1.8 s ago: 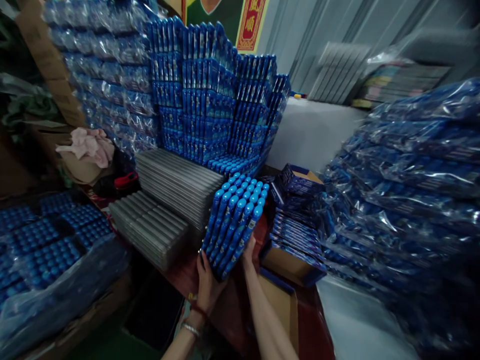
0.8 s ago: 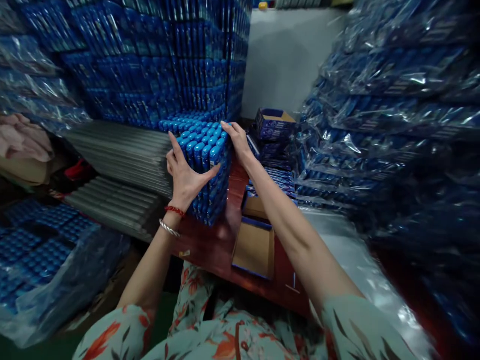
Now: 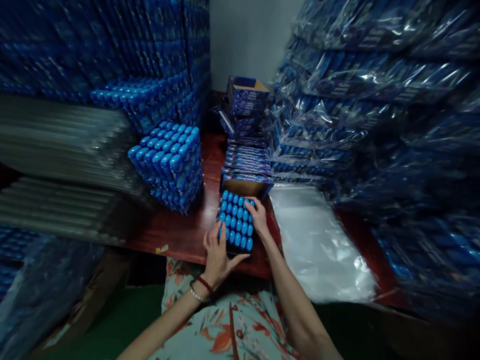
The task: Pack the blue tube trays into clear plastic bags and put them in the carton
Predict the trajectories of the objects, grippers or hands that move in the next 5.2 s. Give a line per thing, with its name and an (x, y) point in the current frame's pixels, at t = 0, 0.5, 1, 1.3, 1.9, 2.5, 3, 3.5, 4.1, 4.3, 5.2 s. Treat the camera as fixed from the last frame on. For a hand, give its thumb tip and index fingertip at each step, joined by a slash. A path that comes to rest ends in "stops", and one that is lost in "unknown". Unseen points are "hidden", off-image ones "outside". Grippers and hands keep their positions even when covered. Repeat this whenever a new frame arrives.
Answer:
tray of blue tubes: (236, 221) (239, 231) (240, 235) (245, 228) (246, 234) stops
shallow blue cardboard display box: (235, 246) (237, 247) (240, 246) (247, 243) (254, 252) (257, 258) stops
clear plastic bag: (319, 243) (319, 243) (319, 243) (319, 243) (321, 244) (309, 246) (264, 197) (255, 183) (250, 172) (249, 177) (246, 199)
left hand: (244, 252)/(221, 223) (229, 261)/(227, 230) (231, 264)/(231, 231) (234, 259)/(232, 225) (258, 223)/(253, 202) (262, 206)/(265, 211) (266, 174)/(256, 169) (255, 176)/(250, 172) (222, 181)/(216, 184) (222, 201)/(223, 201) (222, 226)/(230, 219)
right hand: (247, 202)/(244, 201) (243, 201)/(239, 210) (233, 204)/(232, 205) (261, 199)/(254, 199) (314, 252)/(312, 258) (281, 215)/(277, 204) (267, 188)/(279, 189) (290, 185)/(284, 189) (273, 193)/(273, 185) (260, 205)/(260, 200) (256, 225)/(252, 226)

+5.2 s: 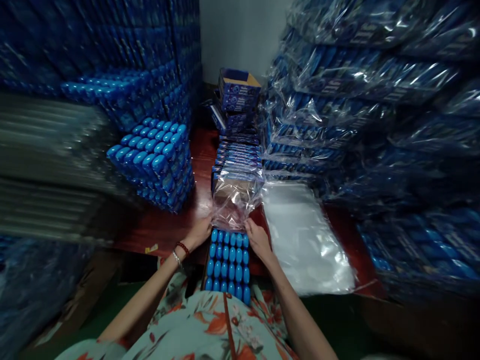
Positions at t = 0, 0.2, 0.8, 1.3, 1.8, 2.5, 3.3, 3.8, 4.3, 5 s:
tray of blue tubes: (229, 264) (229, 264) (229, 264) (229, 264) (225, 258) (237, 201) (234, 190) (234, 195) (233, 190) (237, 190)
shallow blue cardboard display box: (227, 276) (227, 276) (227, 276) (227, 276) (227, 266) (248, 240) (230, 219) (224, 223) (222, 214) (237, 219)
clear plastic bag: (236, 198) (235, 202) (237, 210) (237, 214) (227, 239) (238, 205) (232, 193) (232, 198) (230, 199) (238, 203)
left hand: (213, 225)/(220, 218) (215, 219)/(217, 221) (210, 226)/(210, 226) (210, 232)/(210, 239) (188, 285)/(194, 286) (211, 187)/(204, 195) (218, 145)/(226, 150) (222, 152)/(228, 162) (209, 148)/(217, 156) (224, 204)/(230, 211)
right hand: (246, 223)/(243, 224) (247, 220)/(244, 224) (252, 232)/(255, 220) (254, 234)/(249, 236) (254, 296)/(246, 286) (279, 189)/(271, 189) (245, 156)/(237, 145) (228, 143)/(228, 150) (305, 211)/(295, 195) (282, 194)/(276, 186)

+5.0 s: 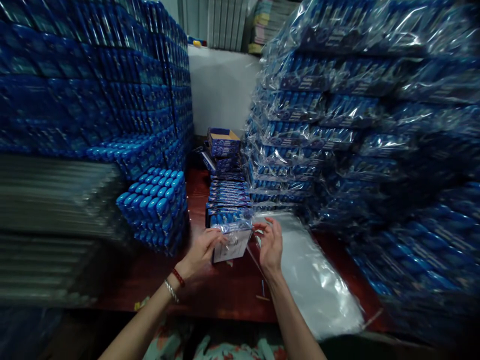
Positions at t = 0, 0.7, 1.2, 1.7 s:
tray of blue tubes: (230, 223) (229, 227) (226, 226) (231, 274)
shallow blue cardboard display box: (231, 242) (228, 242) (225, 245) (233, 290)
clear plastic bag: (232, 235) (228, 236) (225, 237) (231, 277)
left hand: (219, 238)/(225, 245) (206, 242)/(209, 246) (211, 222)/(220, 215) (214, 259)/(223, 275)
right hand: (268, 223)/(263, 217) (250, 233)/(251, 229) (248, 228)/(245, 218) (257, 280)/(249, 275)

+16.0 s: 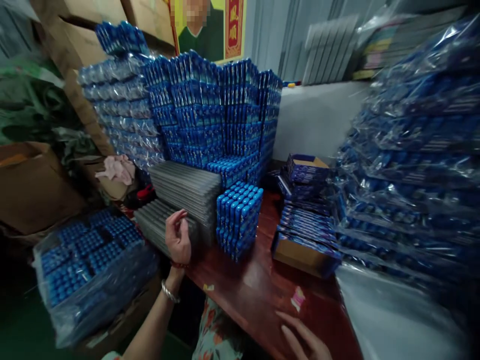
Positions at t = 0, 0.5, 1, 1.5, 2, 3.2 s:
tray of blue tubes: (240, 202) (240, 202) (240, 202) (240, 202) (240, 202) (285, 253)
shallow blue cardboard display box: (302, 258) (302, 258) (302, 258) (300, 257) (294, 282) hidden

